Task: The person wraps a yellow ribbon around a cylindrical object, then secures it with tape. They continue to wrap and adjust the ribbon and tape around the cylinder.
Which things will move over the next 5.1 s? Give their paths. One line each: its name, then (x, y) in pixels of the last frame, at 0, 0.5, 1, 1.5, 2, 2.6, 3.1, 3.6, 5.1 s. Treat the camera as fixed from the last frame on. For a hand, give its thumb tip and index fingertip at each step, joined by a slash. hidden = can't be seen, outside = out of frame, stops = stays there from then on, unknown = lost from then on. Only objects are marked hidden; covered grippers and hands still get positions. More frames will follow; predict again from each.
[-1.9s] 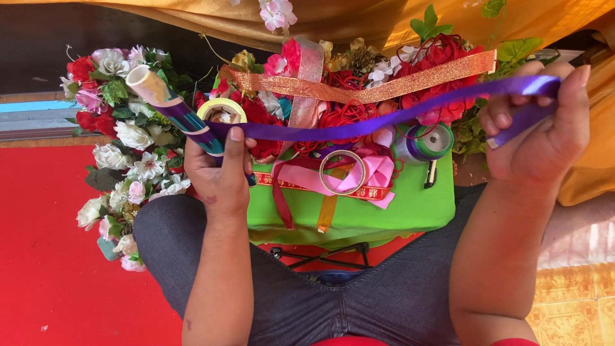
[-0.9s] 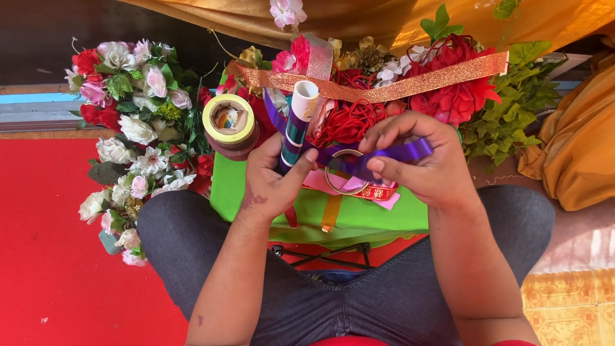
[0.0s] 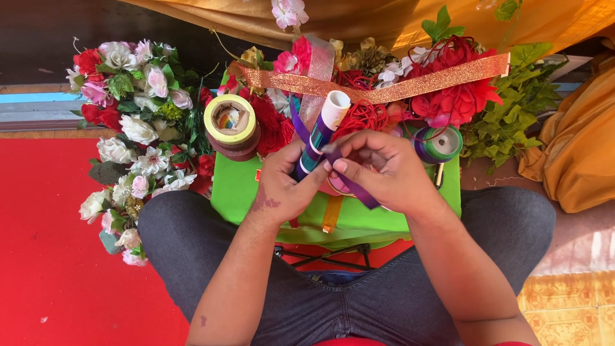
teal and purple striped tube: (319, 137) (270, 125) (263, 125) (264, 126) (276, 122) (326, 138) (333, 141) (335, 142) (257, 142)
purple satin ribbon strip: (336, 163) (327, 155) (332, 153) (328, 153) (345, 155) (356, 159) (358, 162) (356, 161) (327, 165)
left hand: (332, 158)/(328, 163) (298, 140)/(295, 132) (298, 142)/(295, 133) (296, 142)/(305, 131) (286, 135)/(302, 119) (320, 146)/(345, 140) (321, 147)/(346, 140) (323, 149)/(347, 140) (300, 140)/(299, 143)
right hand: (334, 164)/(339, 155) (340, 165)/(342, 151) (353, 164)/(356, 151) (352, 163)/(346, 159) (346, 159)/(345, 154) (350, 142)/(351, 140) (355, 143)/(353, 140) (351, 141)/(349, 138) (332, 176)/(331, 169)

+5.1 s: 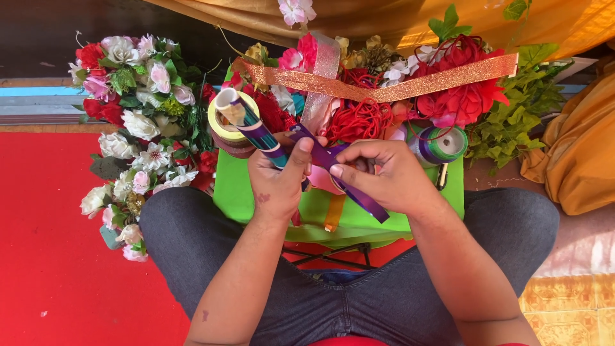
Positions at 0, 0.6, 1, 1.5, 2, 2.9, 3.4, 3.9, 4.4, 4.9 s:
teal and purple striped tube: (261, 139) (252, 142) (173, 147) (163, 151) (151, 156) (150, 158) (149, 158) (229, 130) (323, 135) (357, 156)
purple satin ribbon strip: (332, 163) (328, 160) (300, 150) (290, 135) (286, 131) (286, 126) (286, 125) (419, 117) (430, 270) (366, 163)
left hand: (304, 137)/(303, 141) (300, 135)/(293, 143) (216, 123)/(220, 139) (191, 128)/(201, 137) (182, 127)/(185, 132) (189, 134)/(193, 135) (184, 131)/(195, 138) (284, 139)/(278, 134) (306, 146)/(315, 138) (358, 188)/(355, 148)
right hand: (336, 175)/(335, 167) (337, 174)/(336, 164) (344, 166)/(341, 156) (377, 151)/(381, 130) (380, 138)/(386, 115) (393, 122)/(390, 119) (400, 119)/(401, 115) (565, 98)/(566, 89) (440, 226)/(442, 226) (398, 130)/(409, 115)

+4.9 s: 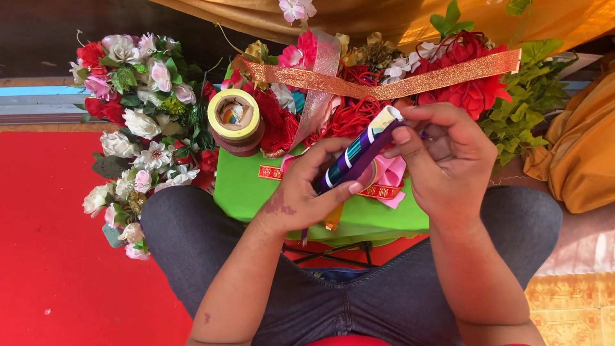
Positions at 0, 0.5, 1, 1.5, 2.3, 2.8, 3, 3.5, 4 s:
teal and purple striped tube: (356, 154) (363, 151) (407, 94) (406, 90) (406, 89) (398, 119) (372, 174) (347, 183) (269, 138)
purple satin ribbon strip: (365, 161) (368, 160) (395, 111) (392, 108) (392, 108) (352, 151) (348, 211) (345, 239) (538, 207)
left hand: (357, 187)/(354, 147) (348, 188)/(356, 143) (306, 143)/(300, 123) (296, 140)/(289, 126) (296, 141)/(286, 124) (275, 150)/(281, 115) (259, 150)/(294, 114) (352, 198)/(359, 177) (280, 157)/(271, 123)
right hand: (397, 128)/(408, 113) (413, 127)/(417, 121) (500, 79)/(489, 86) (502, 79)/(489, 81) (502, 79)/(493, 79) (490, 93)/(483, 89) (445, 133)/(441, 126) (390, 142)/(389, 134) (611, 119)/(603, 101)

